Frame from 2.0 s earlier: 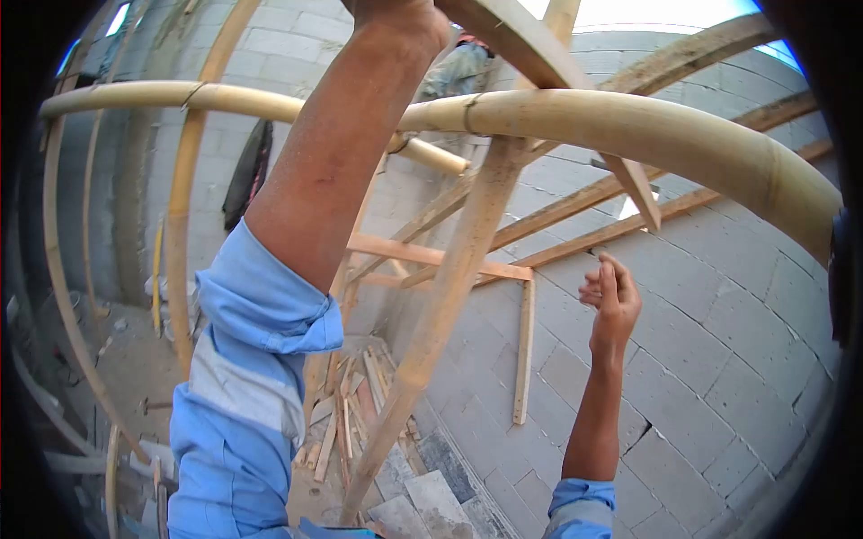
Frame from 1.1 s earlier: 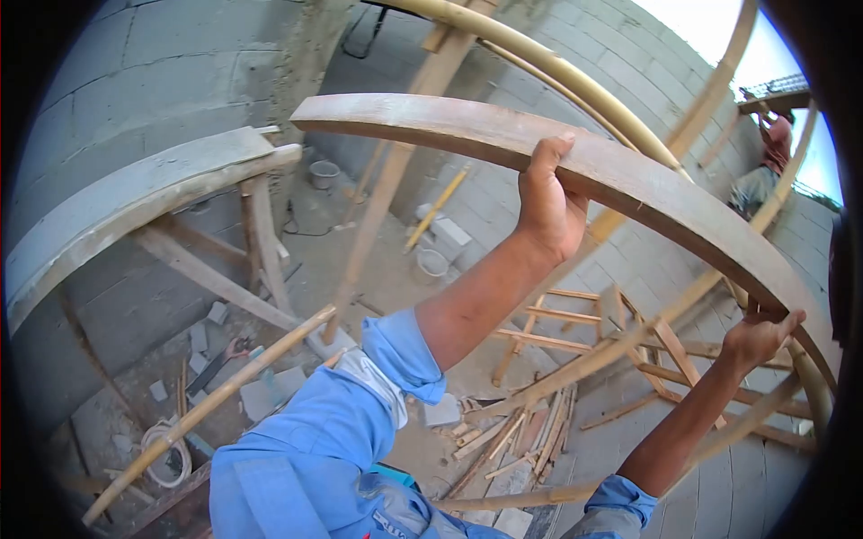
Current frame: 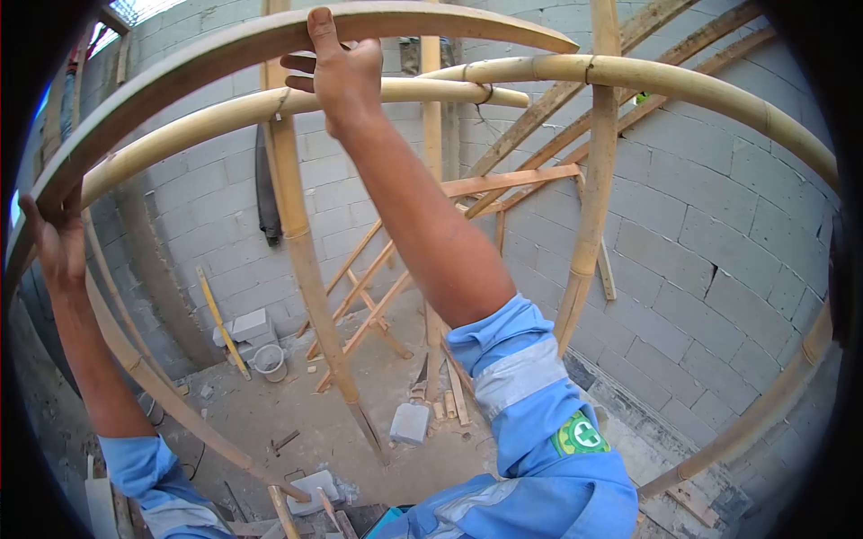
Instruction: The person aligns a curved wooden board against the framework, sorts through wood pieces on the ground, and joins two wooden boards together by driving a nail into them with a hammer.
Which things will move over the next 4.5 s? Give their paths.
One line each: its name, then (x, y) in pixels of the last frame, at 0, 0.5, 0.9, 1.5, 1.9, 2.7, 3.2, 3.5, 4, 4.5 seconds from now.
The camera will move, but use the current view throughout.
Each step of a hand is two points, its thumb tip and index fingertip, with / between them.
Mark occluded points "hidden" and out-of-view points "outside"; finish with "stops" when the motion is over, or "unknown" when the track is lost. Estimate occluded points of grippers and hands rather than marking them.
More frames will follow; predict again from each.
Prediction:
long thick wooden beam: (202, 65) outside (440, 9) outside outside outside outside outside outside (528, 7)
right hand: (317, 10)/(329, 24) (643, 133)/(637, 132) (597, 72)/(603, 61) unknown

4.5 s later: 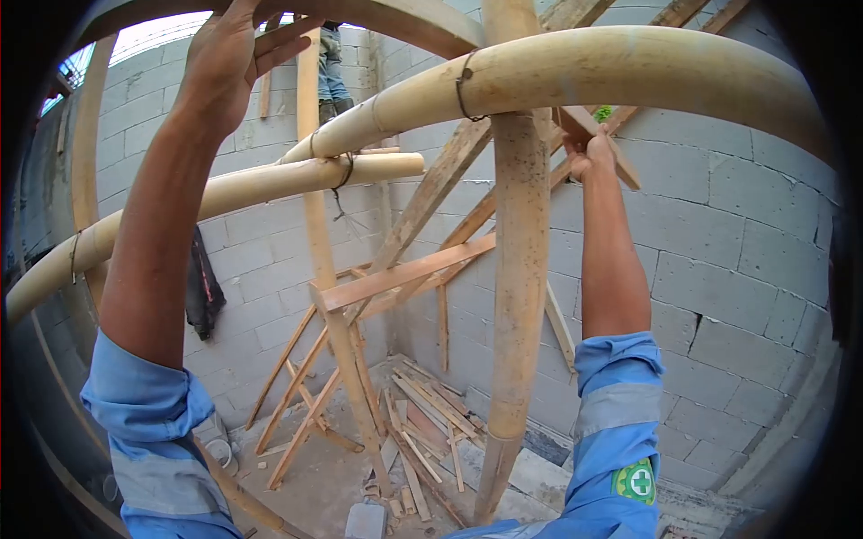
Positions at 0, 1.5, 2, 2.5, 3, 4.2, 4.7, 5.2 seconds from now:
long thick wooden beam: (364, 11) (329, 24) (404, 23) (390, 27) (388, 37) (362, 23) (373, 23) (376, 25)
left hand: outside (125, 25)/(130, 16) outside (154, 2)/outside (149, 58)/(161, 46) (146, 31)/(157, 25) stops
right hand: (604, 123)/(582, 124) (562, 64)/(551, 66) (579, 85)/(562, 88) (573, 86)/(557, 89) (568, 74)/(593, 113) (565, 78)/(554, 89) stops

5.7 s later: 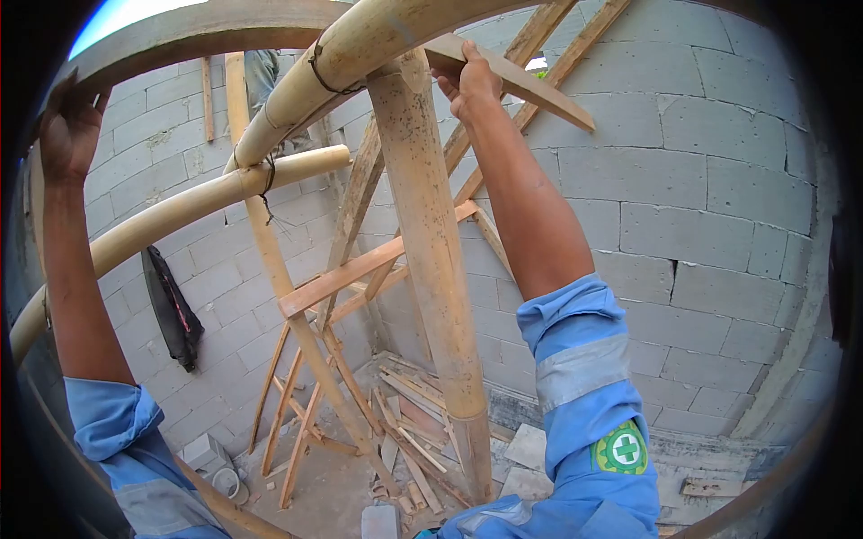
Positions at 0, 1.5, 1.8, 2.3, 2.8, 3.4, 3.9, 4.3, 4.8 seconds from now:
long thick wooden beam: (243, 26) (239, 40) (231, 48) (501, 89) (315, 32) (289, 18) (343, 9) (421, 6) (562, 35)
right hand: (471, 42)/(458, 57) (464, 29)/(460, 47) (469, 29)/(464, 42) (466, 32)/(454, 43) (436, 37)/(411, 50) (450, 90)/(453, 110) unknown

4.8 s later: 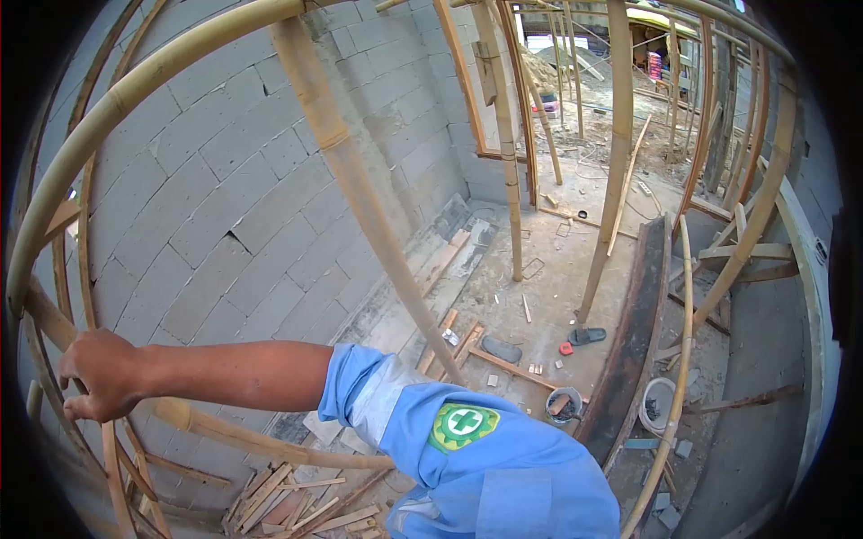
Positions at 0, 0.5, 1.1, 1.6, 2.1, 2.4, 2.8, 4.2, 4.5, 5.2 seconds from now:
right hand: (81, 413)/(79, 387) (90, 479)/(84, 450) (108, 471)/(106, 446) (119, 484)/(118, 458) unknown

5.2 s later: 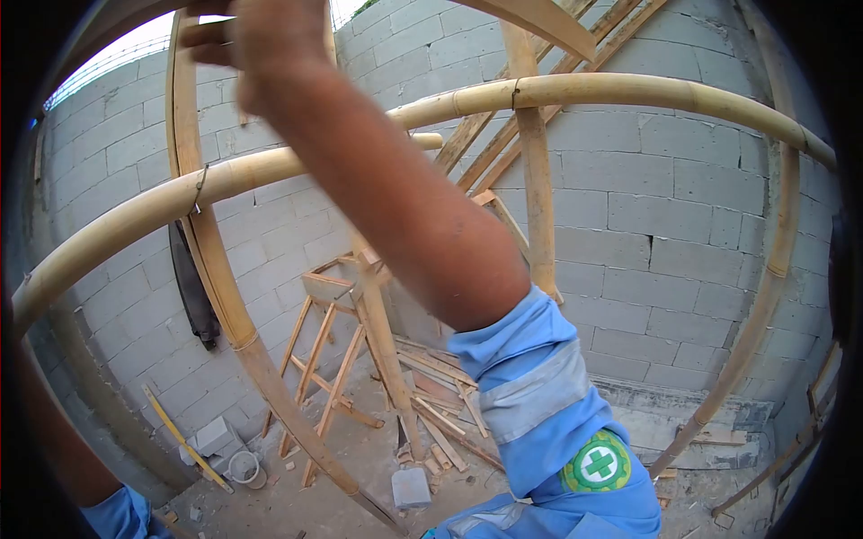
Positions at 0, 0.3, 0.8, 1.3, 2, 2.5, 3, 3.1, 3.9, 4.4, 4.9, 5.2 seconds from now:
long thick wooden beam: (506, 9) outside (479, 9) (540, 37) (568, 89) (568, 93) (593, 73) (565, 71) (485, 408) (418, 493) (506, 473) (572, 483)
right hand: outside outside (589, 149)/(585, 163) (598, 119)/(572, 133) (586, 101)/(569, 101) (602, 122)/(586, 121) (613, 82)/(594, 73) (615, 109)/(594, 103) (485, 392)/(469, 352) (467, 528)/(455, 499) (562, 495)/(559, 473) (591, 514)/(592, 481)

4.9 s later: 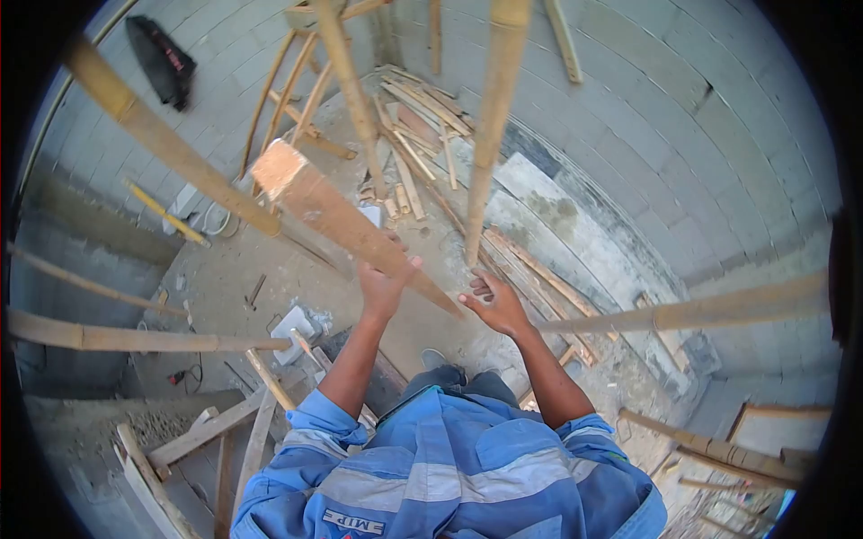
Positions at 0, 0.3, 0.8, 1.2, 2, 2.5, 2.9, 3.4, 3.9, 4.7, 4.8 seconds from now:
long thick wooden beam: (378, 248) (419, 285) (488, 331) (484, 346) (476, 375) (486, 386) (497, 358) (491, 330) (476, 312) (477, 330) (477, 330)
short narrow wooden plank: hidden (552, 387) (552, 387) (552, 387) (552, 387) (552, 387) (552, 387) (545, 381) (536, 402) (597, 362) (596, 363)
left hand: (417, 261)/(396, 238) (506, 309)/(484, 270) (516, 247)/(528, 241) (439, 213)/(437, 217) (479, 296)/(476, 283) (520, 402)/(526, 392) (523, 382)/(528, 372) (511, 347)/(518, 338) (493, 332)/(501, 316) (539, 275)/(545, 266) (538, 273)/(545, 265)
right hand: (457, 303)/(472, 270) (482, 347)/(504, 303) (551, 404)/(573, 375) (550, 413)/(558, 396) (477, 349)/(479, 348) (449, 327)/(455, 321) (511, 421)/(509, 422) (511, 411)/(514, 415) (522, 421)/(531, 428) (552, 376)/(551, 378) (539, 379)/(538, 381)

